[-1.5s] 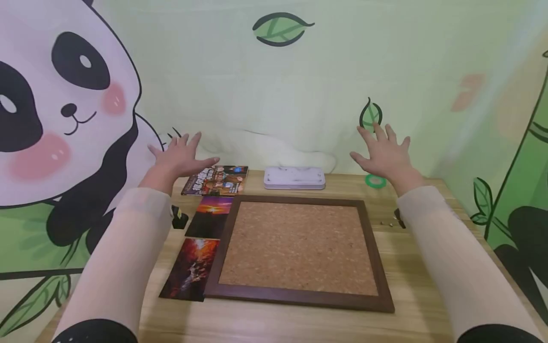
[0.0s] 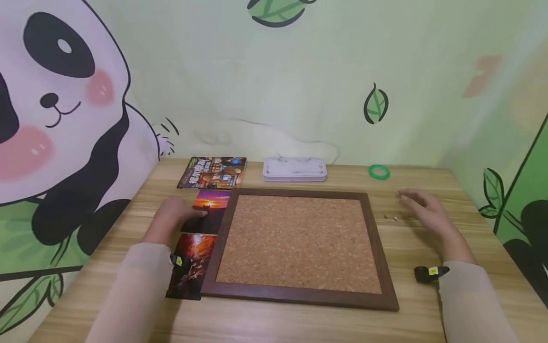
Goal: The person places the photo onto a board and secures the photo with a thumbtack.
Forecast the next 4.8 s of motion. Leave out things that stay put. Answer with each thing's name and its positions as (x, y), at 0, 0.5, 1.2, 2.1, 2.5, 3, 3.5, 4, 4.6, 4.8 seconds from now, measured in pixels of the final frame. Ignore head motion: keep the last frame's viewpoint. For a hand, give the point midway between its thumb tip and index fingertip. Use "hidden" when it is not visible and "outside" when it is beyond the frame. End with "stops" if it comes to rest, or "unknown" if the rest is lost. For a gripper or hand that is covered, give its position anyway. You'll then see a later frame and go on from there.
purple sunset photo: (206, 212) (206, 208) (199, 187) (245, 213) (256, 230) stops
small metal thumbtack: (396, 218) (396, 218) (394, 216) (398, 213) (398, 211) (399, 209) (399, 206) (398, 201) (284, 178) (266, 181)
left hand: (199, 208) (200, 200) (190, 175) (231, 189) (245, 203) stops
right hand: (388, 192) (386, 209) (381, 212) (385, 207) (387, 207) (387, 206) (389, 203) (386, 195) (281, 175) (265, 180)

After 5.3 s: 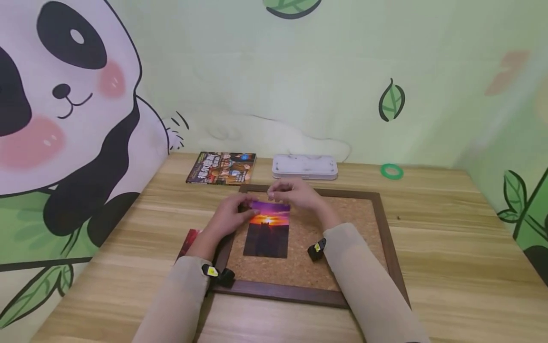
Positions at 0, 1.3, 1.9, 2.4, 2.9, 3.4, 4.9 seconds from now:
small metal thumbtack: (270, 195) (269, 207) stops
right hand: (267, 191) (266, 204) (267, 206) (267, 205) (267, 204) (267, 202) (270, 201)

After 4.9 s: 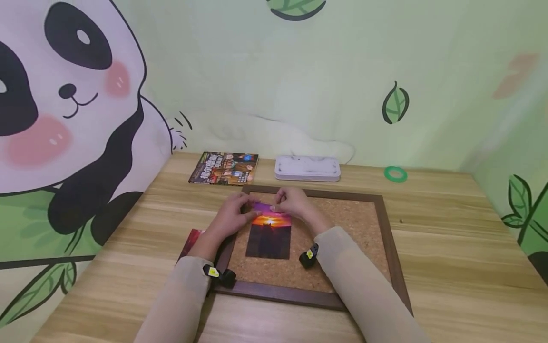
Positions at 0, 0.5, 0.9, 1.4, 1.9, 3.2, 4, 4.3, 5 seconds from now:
red autumn forest photo: (191, 240) (191, 240) (191, 240) (191, 240) (191, 240) (191, 240) (197, 261) (194, 257) (193, 250)
left hand: (258, 204) (258, 205) (256, 203) (256, 204) (245, 196) (191, 217) (201, 238) (202, 228) (199, 217)
right hand: (272, 202) (271, 202) (272, 201) (272, 201) (266, 193) (376, 187) (395, 208) (390, 212) (386, 213)

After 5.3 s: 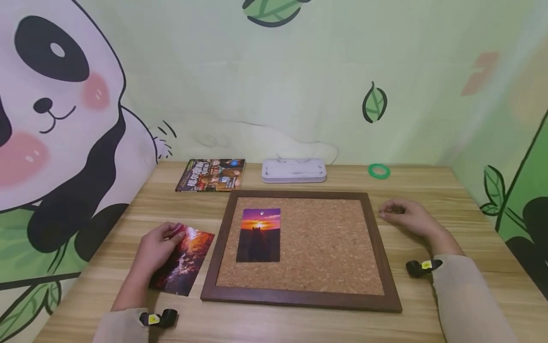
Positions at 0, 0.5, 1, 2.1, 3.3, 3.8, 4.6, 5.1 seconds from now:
red autumn forest photo: (183, 259) (182, 255) (200, 222) (312, 232) (307, 230) stops
small metal thumbtack: (380, 212) (382, 209) (382, 207) (382, 206) (362, 193) (308, 199) (305, 209) (305, 211)
left hand: (188, 226) (182, 222) (182, 195) (292, 205) (291, 209) stops
right hand: (369, 209) (371, 205) (371, 205) (372, 204) (354, 194) (305, 199) (300, 208) (300, 209)

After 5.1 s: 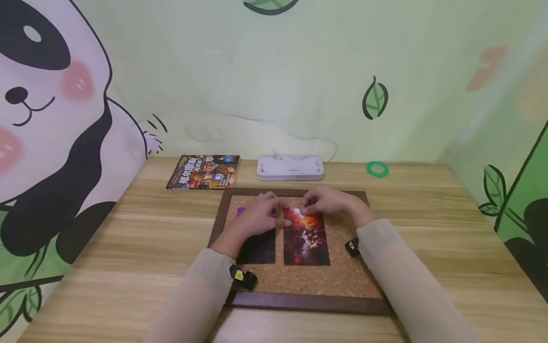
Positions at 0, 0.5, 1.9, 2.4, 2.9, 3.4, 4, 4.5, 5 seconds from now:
right hand: (297, 209) (297, 209) (296, 205) (297, 205) (298, 202) (298, 205) (299, 206) (306, 210) (317, 218)

